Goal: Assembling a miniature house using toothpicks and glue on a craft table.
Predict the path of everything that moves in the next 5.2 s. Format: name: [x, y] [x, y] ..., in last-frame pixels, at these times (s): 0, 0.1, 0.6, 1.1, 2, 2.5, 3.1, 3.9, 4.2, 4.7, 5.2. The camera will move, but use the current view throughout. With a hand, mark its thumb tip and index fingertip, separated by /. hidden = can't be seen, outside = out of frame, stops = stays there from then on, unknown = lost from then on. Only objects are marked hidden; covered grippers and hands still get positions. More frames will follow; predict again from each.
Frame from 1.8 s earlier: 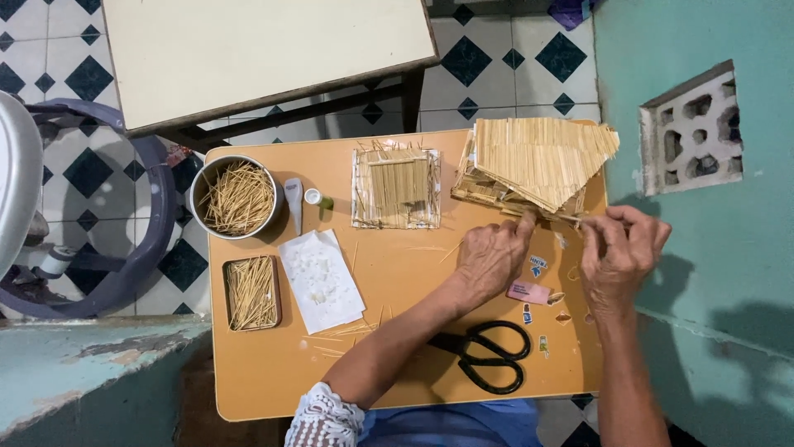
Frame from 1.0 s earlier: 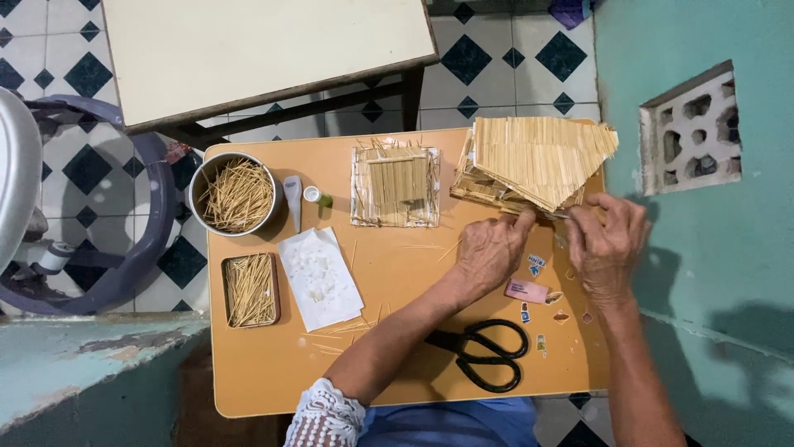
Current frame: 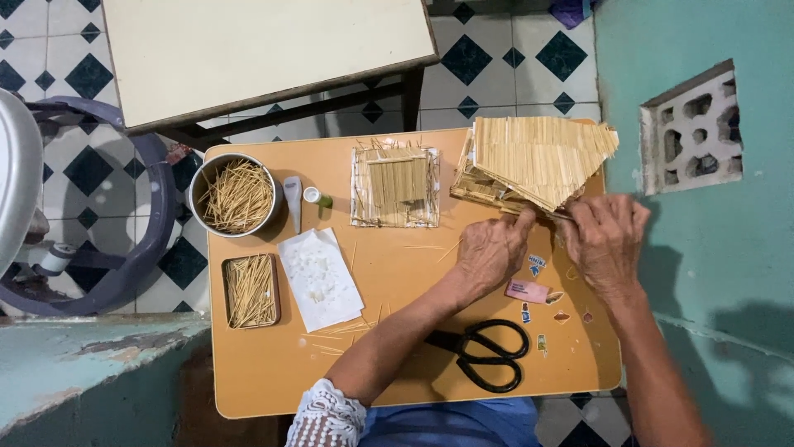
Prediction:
toothpick roof panel: [543, 155] [543, 155] [543, 155] [543, 155] [545, 155] [589, 138] [547, 112] [544, 119] [538, 122] [538, 127] [538, 130]
left hand: [519, 244]/[525, 225] [519, 243]/[525, 224] [517, 241]/[525, 223] [524, 241]/[535, 217] [506, 174]/[504, 187] [533, 170]/[516, 186] [497, 134]/[463, 152] [497, 142]/[488, 143] [496, 140]/[486, 140] [497, 144]/[488, 142] [506, 140]/[496, 143]
right hand: [569, 218]/[575, 214] [568, 217]/[574, 213] [569, 215]/[575, 213] [587, 191]/[605, 192] [576, 178]/[609, 171] [617, 176]/[668, 168] [554, 209]/[576, 212] [556, 206]/[571, 226] [555, 207]/[564, 219] [557, 203]/[570, 218] [548, 203]/[557, 216]

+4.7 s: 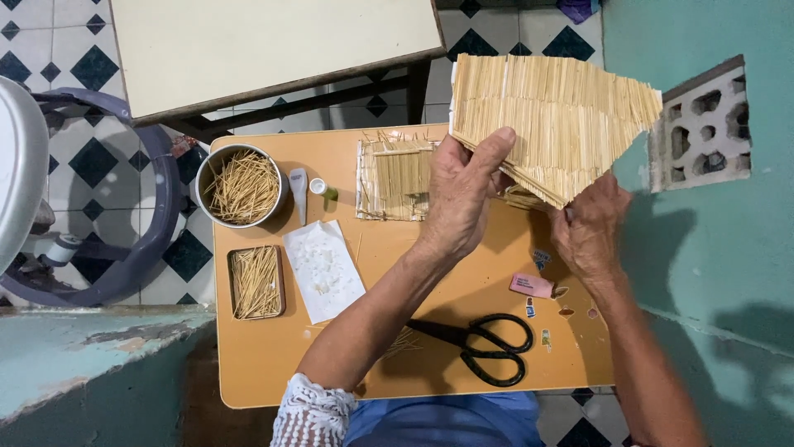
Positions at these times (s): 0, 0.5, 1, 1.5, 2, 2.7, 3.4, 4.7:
toothpick roof panel: [548, 120] [549, 124] [544, 125] [542, 124] [545, 127] [552, 135] [562, 154] [551, 158]
left hand: [507, 137]/[498, 135] [517, 132]/[507, 136] [512, 133]/[502, 137] [508, 129]/[503, 124] [510, 138]/[504, 131] [516, 143]/[513, 134] [517, 157]/[514, 150] [501, 185]/[483, 193]
right hand: [565, 199]/[578, 214] [556, 199]/[566, 212] [551, 206]/[563, 214] [546, 200]/[592, 194] [545, 197]/[560, 203] [564, 211]/[569, 227] [622, 165]/[629, 163] [609, 155]/[617, 148]

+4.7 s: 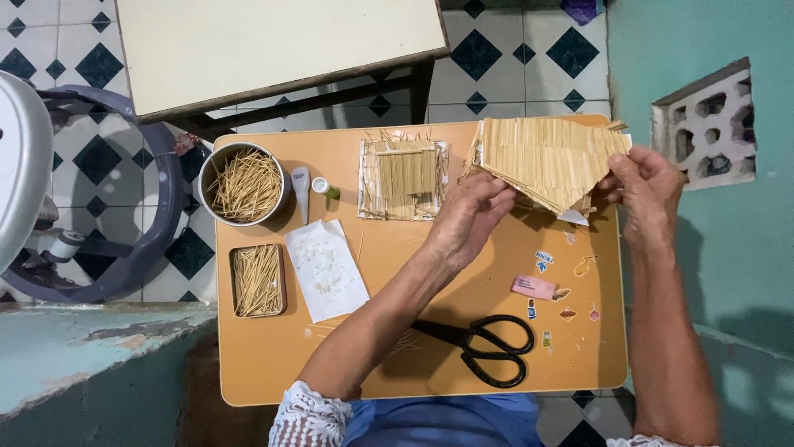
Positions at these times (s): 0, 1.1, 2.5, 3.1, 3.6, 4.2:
left hand: [503, 184]/[485, 193] [541, 242]/[539, 237] [545, 236]/[540, 241] [544, 237]/[542, 239] [548, 239]/[540, 254] [538, 276]/[554, 253]
right hand: [612, 155]/[619, 149] [578, 213]/[589, 205] [571, 209]/[574, 223] [587, 209]/[588, 225] [592, 212]/[591, 221] [581, 213]/[589, 219]

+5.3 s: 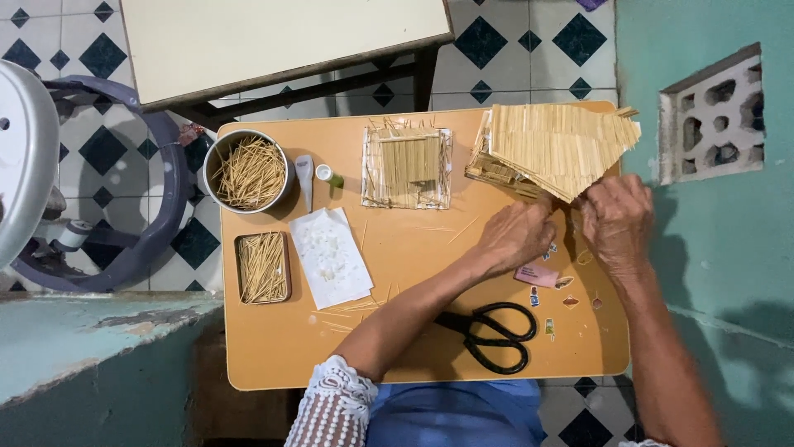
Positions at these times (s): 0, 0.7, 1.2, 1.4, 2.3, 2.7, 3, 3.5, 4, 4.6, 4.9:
left hand: [542, 225]/[539, 224] [546, 224]/[540, 226] [546, 240]/[547, 212] [546, 240]/[551, 204] [542, 232]/[544, 211] [542, 233]/[543, 214] [541, 231]/[540, 212] [542, 230]/[542, 213] [543, 221]/[542, 218] [565, 203]/[542, 215] [565, 199]/[539, 219]
right hand: [598, 203]/[596, 205] [589, 200]/[592, 196] [572, 210]/[600, 184] [585, 202]/[591, 193] [592, 195]/[596, 191] [587, 201]/[599, 185] [593, 198]/[595, 190] [593, 195]/[595, 193] [599, 193]/[599, 195] [591, 199]/[592, 193] [590, 198]/[595, 191]

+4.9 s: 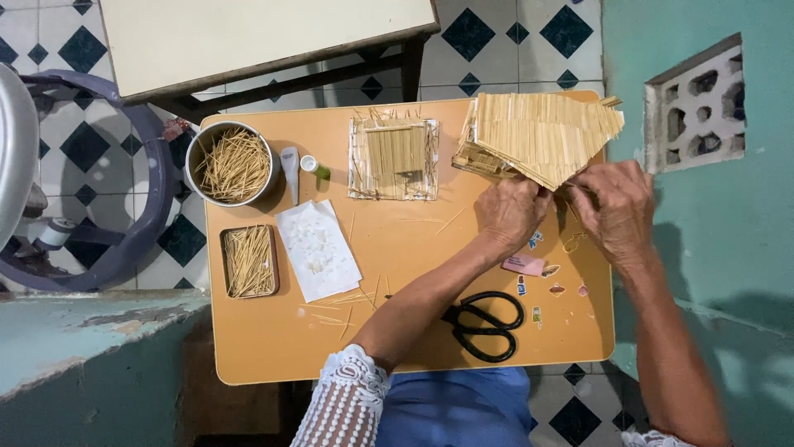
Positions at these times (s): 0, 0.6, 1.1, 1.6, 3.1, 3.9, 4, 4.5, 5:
single toothpick: hidden hidden [564, 205] [576, 187] [571, 185] stops
right hand: [574, 186]/[578, 178] [577, 191]/[587, 169] [566, 216]/[576, 208] [594, 206]/[595, 187] [587, 183]/[588, 187] stops

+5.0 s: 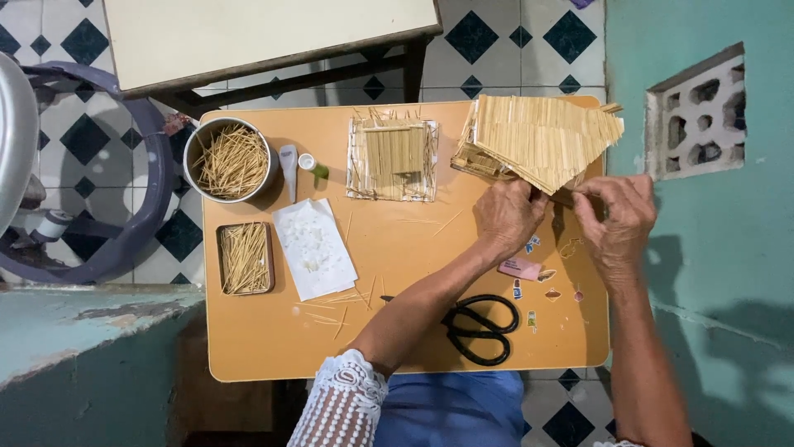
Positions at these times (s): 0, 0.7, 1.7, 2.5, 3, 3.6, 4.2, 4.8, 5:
right hand: [579, 190]/[581, 189] [579, 185]/[584, 188] [570, 183]/[576, 185] [571, 181]/[579, 183] [572, 179]/[578, 177] stops

